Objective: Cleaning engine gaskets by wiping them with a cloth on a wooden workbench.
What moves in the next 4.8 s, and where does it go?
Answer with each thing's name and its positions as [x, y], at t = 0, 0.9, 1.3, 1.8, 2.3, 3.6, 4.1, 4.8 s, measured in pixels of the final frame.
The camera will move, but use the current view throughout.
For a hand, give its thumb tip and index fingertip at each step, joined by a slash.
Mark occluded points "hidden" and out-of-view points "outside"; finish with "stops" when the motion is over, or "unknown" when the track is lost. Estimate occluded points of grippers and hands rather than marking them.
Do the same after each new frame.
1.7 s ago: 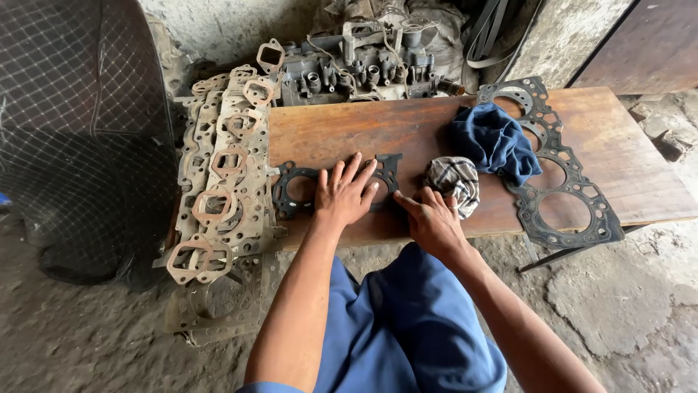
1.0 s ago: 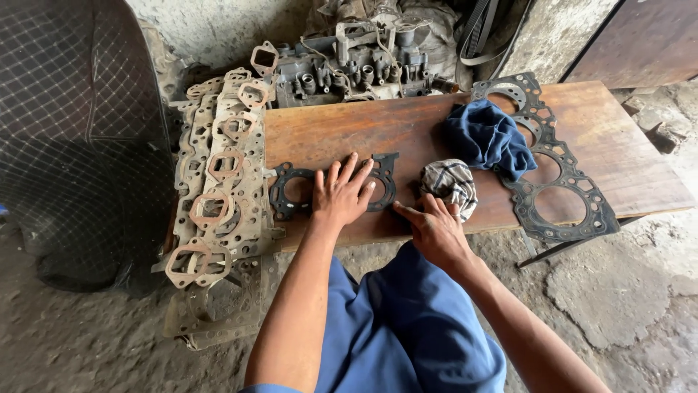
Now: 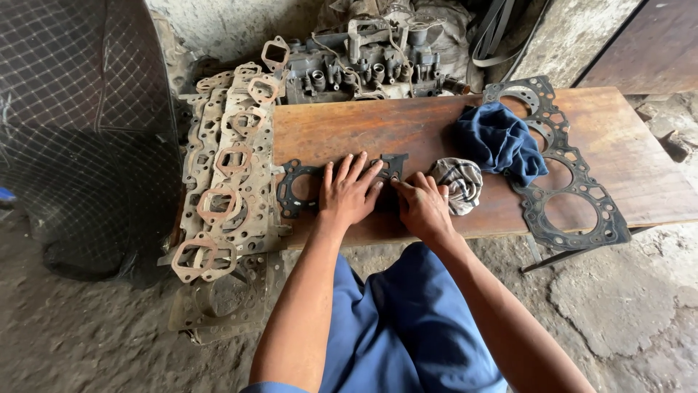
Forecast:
right hand: [397, 194]/[393, 184] [402, 223]/[391, 208] [407, 229]/[397, 215] [401, 227]/[396, 202] [404, 226]/[401, 201] [413, 245]/[406, 223] [438, 231]/[438, 209] [382, 235]/[400, 200]

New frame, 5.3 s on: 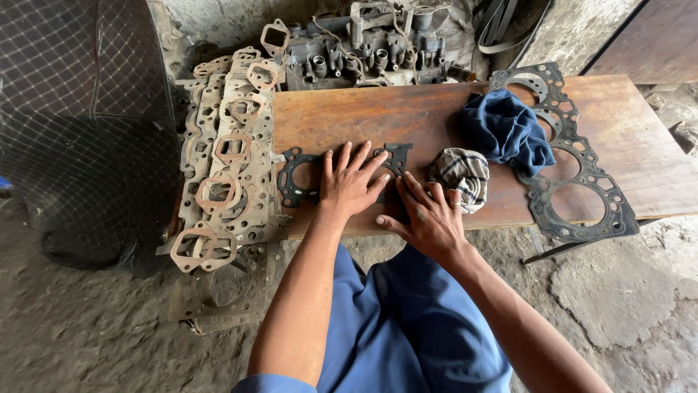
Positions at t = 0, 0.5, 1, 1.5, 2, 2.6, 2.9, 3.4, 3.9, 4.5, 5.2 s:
small black three-bore head gasket: [344, 175] [344, 175] [344, 175] [348, 176] [382, 129] [366, 165] [359, 173] [366, 166] [362, 175] [361, 179] [354, 183]
white plaid rag: [460, 178] [460, 180] [461, 179] [461, 180] [454, 178] [453, 177] [456, 173] [403, 148] [432, 162] [389, 118] [371, 160]
left hand: [385, 179]/[385, 154] [385, 180]/[385, 155] [393, 184]/[385, 157] [402, 197]/[387, 147] [411, 159]/[383, 95] [327, 120]/[372, 126] [328, 128]/[355, 137] [332, 117]/[359, 117] [357, 146]/[336, 165] [379, 200]/[344, 146] [374, 211]/[343, 146]
right hand: [378, 222]/[401, 178] [401, 231]/[405, 201] [411, 216]/[423, 197] [410, 203]/[423, 196] [453, 162]/[460, 150] [457, 172]/[463, 166] [428, 195]/[430, 170] [407, 139]/[416, 116] [436, 151]/[447, 127] [384, 123]/[391, 102] [369, 171]/[361, 161]

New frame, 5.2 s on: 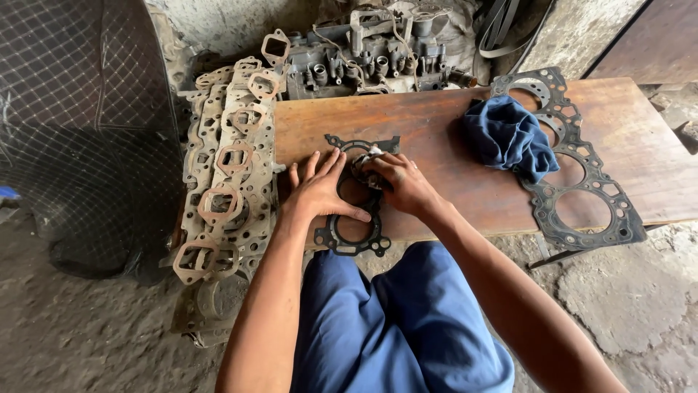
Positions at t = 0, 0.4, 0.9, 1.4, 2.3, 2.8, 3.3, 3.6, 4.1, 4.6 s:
small black three-bore head gasket: [356, 192] [356, 192] [357, 192] [354, 194] [359, 195] [385, 188] [386, 189] [387, 187] [396, 176] [398, 175]
white plaid rag: [372, 168] [374, 200] [387, 184] [370, 211] [416, 190] [433, 153] [401, 129] [404, 134] [378, 170] [369, 191]
left hand: [375, 221]/[343, 155] [374, 220]/[342, 155] [358, 195]/[343, 157] [358, 190]/[344, 159] [372, 189]/[351, 156] [435, 219]/[408, 188] [451, 226]/[418, 185] [452, 230]/[420, 184] [443, 233]/[421, 188] [454, 228]/[426, 200]
right hand: [370, 180]/[362, 169] [380, 217]/[371, 206] [395, 203]/[396, 185] [380, 232]/[375, 217] [424, 204]/[419, 184] [436, 160]/[433, 128] [408, 143]/[398, 120] [408, 148]/[393, 129] [379, 176]/[370, 165] [364, 208]/[360, 195]

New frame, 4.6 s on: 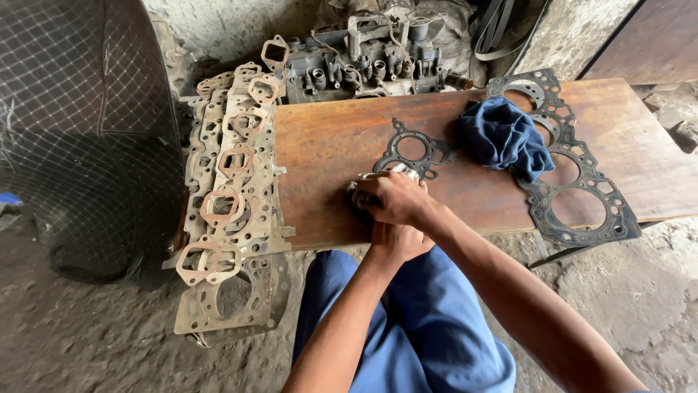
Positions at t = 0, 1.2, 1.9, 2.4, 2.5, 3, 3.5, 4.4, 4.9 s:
small black three-bore head gasket: [397, 175] [393, 177] [394, 203] [410, 189] [435, 177] [600, 143] [574, 139] [556, 141] [553, 142]
white plaid rag: [369, 190] [353, 178] [482, 251] [434, 273] [450, 267] [657, 231] [653, 209] [638, 204] [548, 193]
blue and green cloth bundle: [505, 136] [505, 136] [505, 136] [505, 136] [505, 136] [513, 129] [489, 130] [448, 155] [446, 160]
left hand: [452, 226]/[425, 198] [439, 229]/[409, 180] [401, 235]/[408, 213] [443, 209]/[429, 170] [466, 195]/[445, 153] [506, 174]/[536, 127] [486, 136]/[481, 128] [434, 147]/[423, 149] [437, 144]/[430, 147]
right hand: [364, 207]/[360, 195] [359, 173]/[355, 156] [457, 216]/[455, 229] [412, 236]/[408, 238] [433, 226]/[430, 221] [639, 192]/[623, 189] [627, 174]/[613, 163] [601, 174]/[614, 174] [520, 170]/[520, 135]

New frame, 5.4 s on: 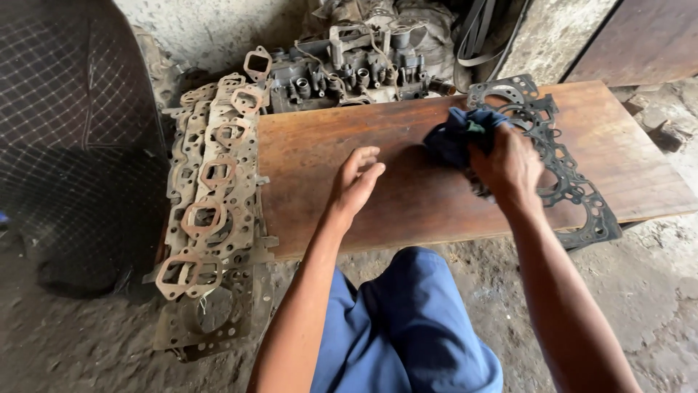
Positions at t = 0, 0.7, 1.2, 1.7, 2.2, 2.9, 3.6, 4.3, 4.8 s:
white plaid rag: [480, 180] [448, 222] [426, 228] [430, 228] [445, 239] [442, 238] [439, 211] [457, 190] [443, 189]
blue and green cloth bundle: [464, 136] [477, 147] stops
long copper-brown manifold gasket: [217, 174] [217, 175] [216, 172] [235, 164] [293, 151] [361, 164] stops
left hand: [384, 164]/[378, 150] [234, 190]/[206, 187] [223, 187]/[204, 179] [257, 153]/[239, 136] [314, 158]/[293, 140] [376, 171]/[363, 165] [384, 159]/[367, 160] [387, 229]/[371, 169] [384, 222]/[371, 169]
right hand: [470, 148]/[491, 139] [413, 209]/[436, 156] [401, 212]/[417, 172] [407, 209]/[421, 176] [423, 218]/[436, 190] [423, 217]/[433, 194] [428, 198]/[447, 191] [483, 139]/[477, 133] [490, 122]/[488, 128]

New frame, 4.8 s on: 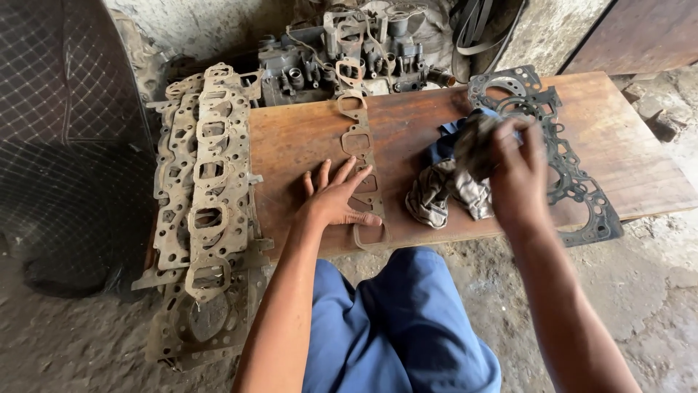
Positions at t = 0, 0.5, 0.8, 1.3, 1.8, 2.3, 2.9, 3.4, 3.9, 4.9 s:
white plaid rag: [447, 193] [443, 195] [436, 193] [437, 197] stops
left hand: [383, 225]/[369, 168] [368, 188]/[372, 168] [368, 188]/[371, 168] [368, 188]/[372, 167] [371, 189]/[372, 168] [366, 184]/[372, 170] stops
right hand: [498, 123]/[495, 129] [400, 224]/[385, 203] [388, 220]/[373, 194] [399, 239]/[383, 220] [382, 244]/[380, 210] [370, 231]/[370, 196] [371, 232]/[372, 195] [372, 247]/[373, 210] [368, 234]/[375, 198] [389, 229]/[385, 217]

